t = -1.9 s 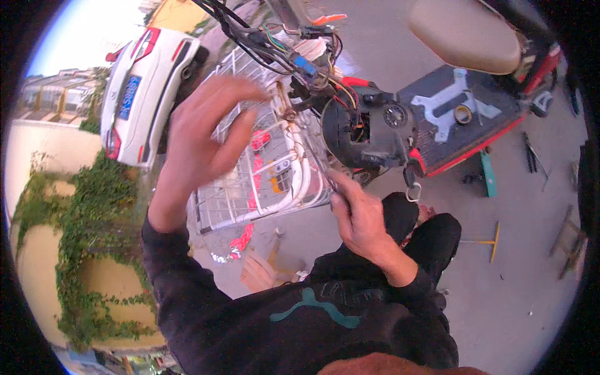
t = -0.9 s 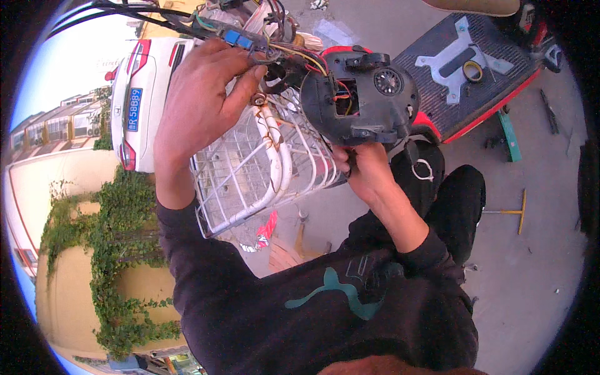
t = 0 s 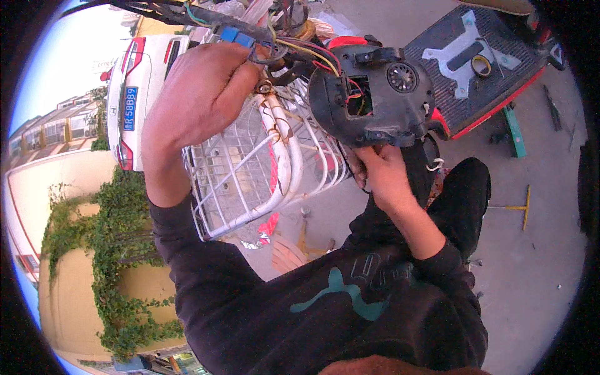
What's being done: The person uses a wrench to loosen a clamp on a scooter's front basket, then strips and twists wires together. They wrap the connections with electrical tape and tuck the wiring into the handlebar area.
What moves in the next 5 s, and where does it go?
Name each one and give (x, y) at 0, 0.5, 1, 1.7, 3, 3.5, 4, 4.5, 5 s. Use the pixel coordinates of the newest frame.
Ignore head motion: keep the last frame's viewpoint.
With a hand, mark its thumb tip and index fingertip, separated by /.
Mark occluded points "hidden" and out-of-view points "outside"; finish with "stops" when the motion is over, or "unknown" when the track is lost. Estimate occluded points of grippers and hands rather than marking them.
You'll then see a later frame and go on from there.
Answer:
long thin black wire: (352, 167) (354, 166) (323, 129) hidden hidden hidden hidden hidden hidden
black scooter headlight housing: (369, 96) (369, 96) (375, 89) (379, 72) (383, 55) (387, 60) (384, 94) stops
left hand: (250, 66)/(246, 72) (256, 62)/(263, 55) (218, 42)/(218, 24) (247, 64)/(248, 51) (253, 34)/(273, 31) (251, 40)/(260, 42) (233, 55)/(237, 43) (46, 92)/(64, 76) (29, 138)/(34, 104)
right hand: (355, 145)/(350, 154) (345, 120)/(347, 131) (321, 115)/(322, 110) (311, 93)/(317, 92) (291, 72)/(287, 77) (295, 76)/(290, 82) (311, 108)/(309, 101) (329, 115)/(330, 105) (287, 117)/(302, 19)

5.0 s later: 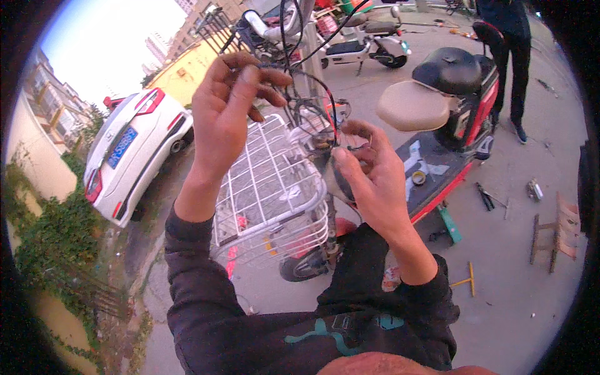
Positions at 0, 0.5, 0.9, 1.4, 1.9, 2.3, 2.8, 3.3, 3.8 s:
short black cable with red lead: (323, 88) (374, 150) (366, 179) (374, 196) (360, 206) (374, 175) (412, 165) (403, 170) (379, 175)
left hand: (247, 68)/(254, 62) (341, 134)/(346, 124) (348, 147)/(354, 140) (350, 167)/(357, 159) (346, 191)/(360, 176) (336, 174)/(351, 167) (358, 143)/(363, 141) (377, 179)/(384, 158) (376, 181)/(379, 179)
right hand: (341, 155)/(351, 127) (426, 189)/(413, 141) (361, 159)/(359, 144) (367, 168)/(366, 166) (371, 175)/(370, 177) (396, 162)/(392, 165) (467, 172)/(460, 165) (459, 161)/(450, 150) (461, 157)/(451, 145)

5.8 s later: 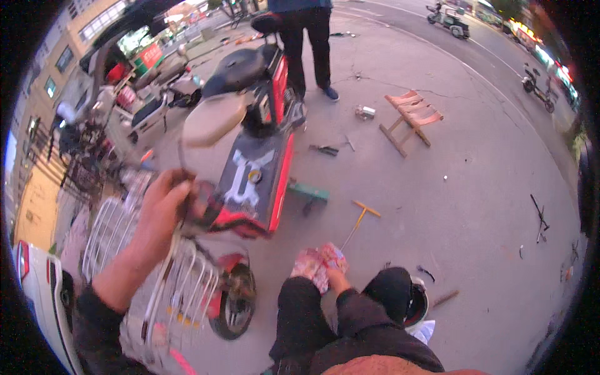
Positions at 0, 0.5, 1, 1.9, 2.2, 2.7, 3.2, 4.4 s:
short black cable with red lead: (184, 169) (220, 168) (227, 185) (230, 192) (231, 199) (240, 209) (245, 207) (224, 204)
red-handled cutting pliers: hidden (367, 167) (280, 182) (269, 204) (264, 205) (277, 214) (334, 175) hidden
left hand: (189, 185)/(194, 178) (209, 181)/(220, 171) (217, 193)/(228, 187) (221, 202)/(231, 194) (222, 204)/(229, 195) (232, 214)/(231, 202) (239, 218)/(246, 198) (226, 218)/(214, 233)
right hand: (323, 276)/(324, 277) (362, 195)/(359, 177) (295, 198)/(291, 172) (280, 216)/(274, 191) (274, 221)/(271, 195) (275, 226)/(283, 218) (330, 189)/(327, 198) (239, 192)/(232, 192)

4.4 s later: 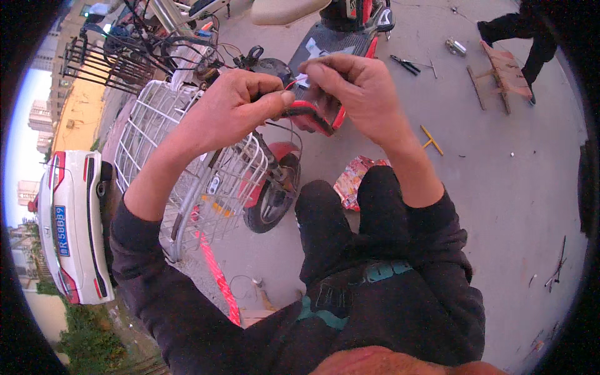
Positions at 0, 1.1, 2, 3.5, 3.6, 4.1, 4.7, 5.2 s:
short black cable with red lead: (291, 85) (324, 109) (320, 153) (301, 101) (300, 98) (299, 75) (299, 80) (307, 76)
left hand: (290, 101)/(272, 117) (315, 122)/(309, 112) (306, 166)/(297, 156) (296, 102)/(295, 114) (296, 96)/(295, 109) (291, 76)/(294, 88) (289, 62)/(293, 76) (295, 70)/(299, 81)
right hand: (313, 74)/(303, 74) (337, 122)/(324, 104) (330, 161)/(324, 140) (385, 107)/(388, 107) (377, 119)/(378, 117) (309, 140)/(282, 145) (295, 165)/(285, 149) (310, 151)/(293, 157)

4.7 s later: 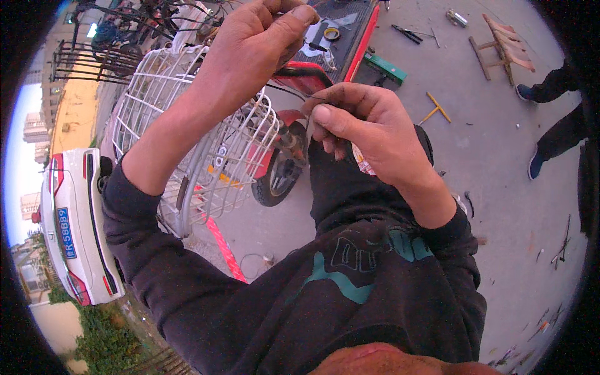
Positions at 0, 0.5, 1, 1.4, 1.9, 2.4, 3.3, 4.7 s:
short black cable with red lead: (319, 22) (328, 17) (345, 79) (346, 82) (346, 77) (345, 80) hidden (314, 54)
long thin black wire: (302, 97) (306, 102) (362, 74) (355, 81) (353, 76) hidden hidden hidden
left hand: (308, 4)/(311, 20) (317, 9)/(317, 24) (348, 76)/(346, 59) (341, 82)/(338, 84) (342, 77)/(336, 85) (339, 82)/(336, 91) (297, 49)/(300, 47) (302, 46)/(294, 56)
right hand: (319, 109)/(303, 98) (335, 94)/(314, 104) (373, 79)/(369, 63) (366, 85)/(362, 81) (404, 76)/(393, 64) (356, 86)/(353, 73) (296, 70)/(305, 61) (433, 110)/(437, 103)

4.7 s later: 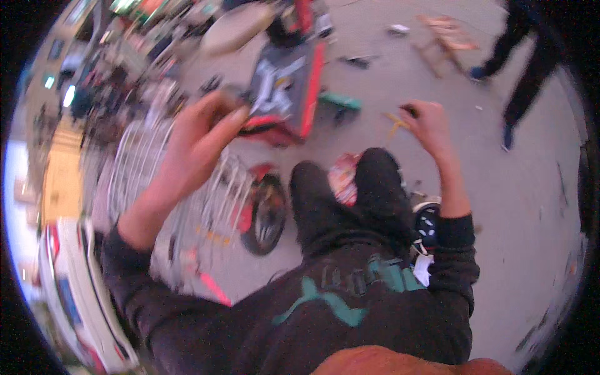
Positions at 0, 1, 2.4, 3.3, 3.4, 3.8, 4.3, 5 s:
short black cable with red lead: (251, 122) (269, 135) (283, 174) hidden hidden hidden hidden (304, 170)
left hand: (240, 119)/(237, 128) (264, 145)/(269, 150) (275, 181)/(273, 171) (266, 148)/(269, 137) (272, 148)/(277, 139) (277, 147)/(282, 139) (285, 176)/(278, 178) (286, 190)/(294, 173)
right hand: (379, 129)/(381, 121) (282, 141)/(276, 132) (306, 174)/(300, 166) (261, 186)/(250, 161) (259, 177)/(252, 165) (262, 171)/(257, 185) (293, 165)/(290, 165) (310, 170)/(314, 152)

